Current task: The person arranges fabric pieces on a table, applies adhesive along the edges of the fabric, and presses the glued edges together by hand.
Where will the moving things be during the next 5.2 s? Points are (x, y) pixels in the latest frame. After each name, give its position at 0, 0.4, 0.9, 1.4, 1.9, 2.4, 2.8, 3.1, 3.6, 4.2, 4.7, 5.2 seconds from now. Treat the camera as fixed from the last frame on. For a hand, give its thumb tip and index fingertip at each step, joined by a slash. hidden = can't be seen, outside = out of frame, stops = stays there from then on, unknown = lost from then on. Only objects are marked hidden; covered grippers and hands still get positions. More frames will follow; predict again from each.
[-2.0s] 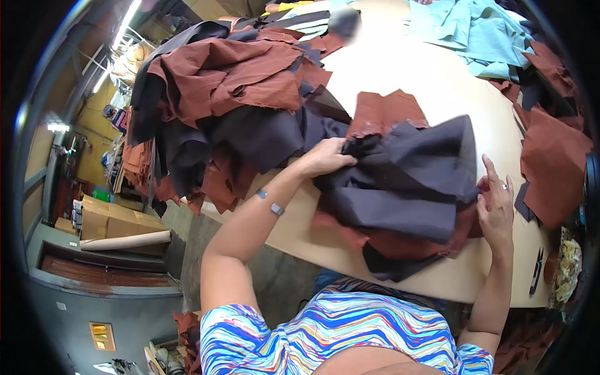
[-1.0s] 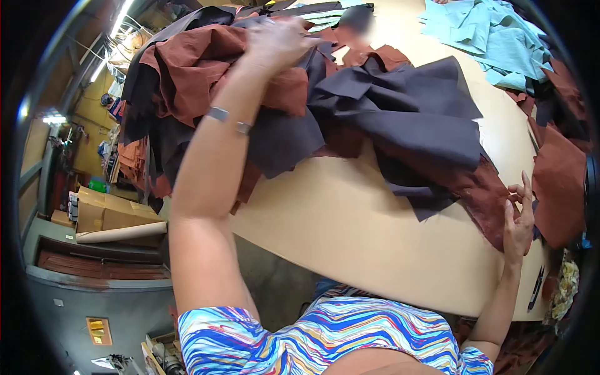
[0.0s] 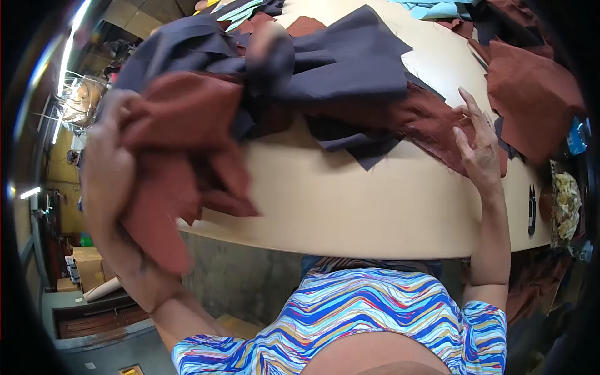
navy and rust fabric bundle: (347, 75) (347, 75) (342, 52) (337, 33) (135, 37) (159, 85) stops
navy and rust fabric bundle: (178, 127) (338, 156) (338, 156) (338, 156) (338, 156) (338, 156) (344, 162) (380, 129) (384, 108) stops
left hand: (123, 142)/(139, 106) (325, 216)/(344, 163) (297, 57)/(278, 33) (287, 3)/outside (53, 99)/(51, 98) (223, 169)/(205, 127) (324, 184)/(319, 183) (364, 141)/(359, 138) (495, 203)/(492, 194) (514, 330)/(511, 304) (505, 338)/(495, 314) (485, 308)/(489, 299)
right hand: (459, 129)/(462, 89) (455, 132)/(463, 89) (458, 134)/(462, 88) (460, 134)/(466, 88) (452, 136)/(457, 92) (440, 133)/(453, 91) (413, 163)/(423, 104) (464, 126)/(499, 87) (471, 123)/(505, 89) (457, 126)/(475, 86) (467, 122)/(483, 85) (471, 123)/(483, 87)

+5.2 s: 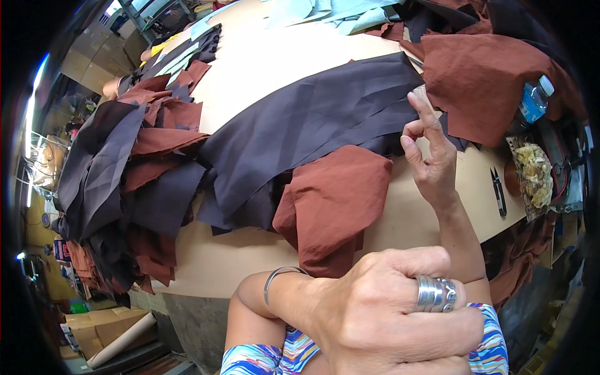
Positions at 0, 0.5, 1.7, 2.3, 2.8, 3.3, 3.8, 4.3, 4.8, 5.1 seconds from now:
left hand: (428, 340)/(427, 333) (454, 329)/(446, 322) (406, 133)/(402, 97) (385, 117)/(396, 122) (326, 101)/(349, 81) (275, 139)/(327, 119) (275, 151)/(322, 111) (286, 150)/(333, 117) (290, 150)/(320, 114) (294, 147)/(335, 150)
right hand: (405, 136)/(410, 96) (395, 145)/(392, 111) (438, 149)/(402, 96) (440, 143)/(382, 105) (353, 161)/(331, 98) (302, 222)/(297, 149) (312, 196)/(307, 133) (324, 175)/(325, 115) (316, 188)/(321, 120) (336, 201)/(301, 139)

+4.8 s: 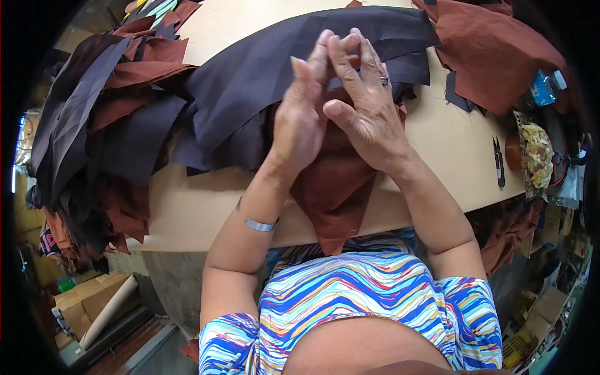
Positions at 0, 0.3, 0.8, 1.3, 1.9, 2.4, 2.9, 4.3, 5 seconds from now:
left hand: (299, 57)/(332, 35) (302, 58)/(349, 71) (319, 58)/(341, 51) (293, 54)/(322, 76) (290, 58)/(319, 66) (279, 55)/(315, 77) (299, 56)/(331, 55) (269, 57)/(292, 62) (300, 55)/(305, 72)
right hand: (325, 108)/(334, 39) (359, 116)/(310, 53) (322, 129)/(308, 66) (298, 146)/(305, 77) (301, 146)/(300, 77) (302, 154)/(298, 85) (321, 135)/(307, 63) (340, 120)/(291, 71) (343, 106)/(317, 54)

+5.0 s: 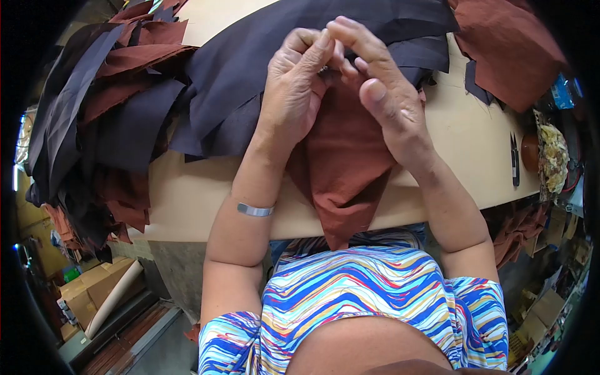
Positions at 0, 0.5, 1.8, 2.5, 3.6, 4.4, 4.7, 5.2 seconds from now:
left hand: (315, 28)/(321, 49) (399, 128)/(409, 82) (386, 76)/(375, 88) (390, 94)/(383, 83) (247, 170)/(283, 118) (173, 230)/(182, 139) (89, 239)/(76, 180) (306, 152)/(296, 99)
right hand: (372, 90)/(336, 28) (448, 57)/(410, 7) (433, 52)/(369, 15) (448, 46)/(372, 14) (228, 184)/(231, 72) (169, 205)/(160, 116) (222, 240)/(210, 198) (462, 50)/(450, 34)

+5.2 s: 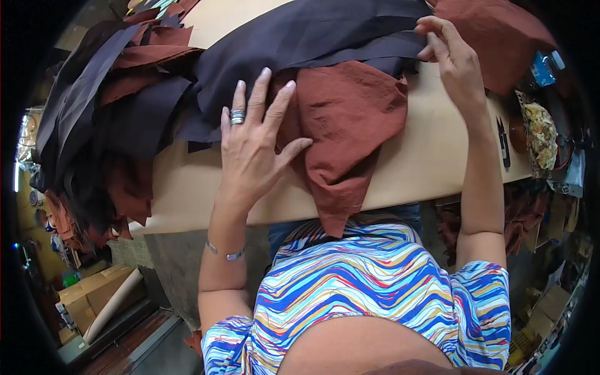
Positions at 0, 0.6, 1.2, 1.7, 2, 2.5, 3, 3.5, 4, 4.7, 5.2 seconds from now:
navy and rust fabric bundle: (309, 70) (240, 43) (219, 61) (210, 64) (253, 75) (249, 73) (245, 58) (246, 67) (245, 66) (259, 84) (259, 84)
left hand: (300, 134)/(291, 85) (155, 80)/(164, 70) (189, 75)/(189, 63) (178, 65)/(177, 49) (204, 69)/(203, 52) (209, 68)/(206, 51) (303, 84)/(304, 75) (310, 62)/(328, 51) (315, 57)/(311, 54) (346, 95)/(324, 94) unknown
right hand: (434, 37)/(422, 25) outside (367, 49)/(356, 24) (426, 75)/(438, 45) (330, 136)/(336, 83) (375, 115)/(382, 72) (412, 145)/(425, 103) (383, 166)/(396, 116) (438, 166)/(463, 128) (471, 160)/(488, 146) unknown

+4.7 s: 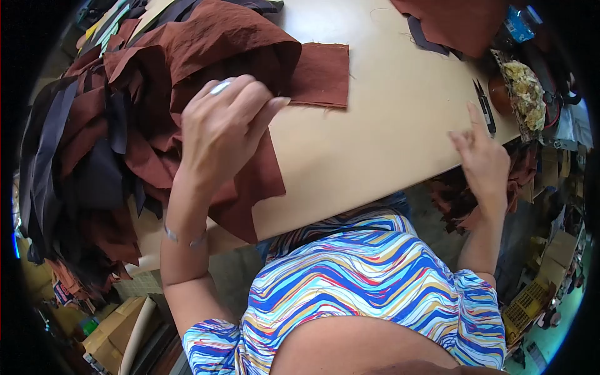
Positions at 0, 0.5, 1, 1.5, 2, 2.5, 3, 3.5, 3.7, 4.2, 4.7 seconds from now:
navy and rust fabric bundle: (202, 75) (202, 75) (202, 75) (202, 75) (215, 105) (208, 75) (260, 28) (255, 53) (253, 69) (259, 77) (243, 75)

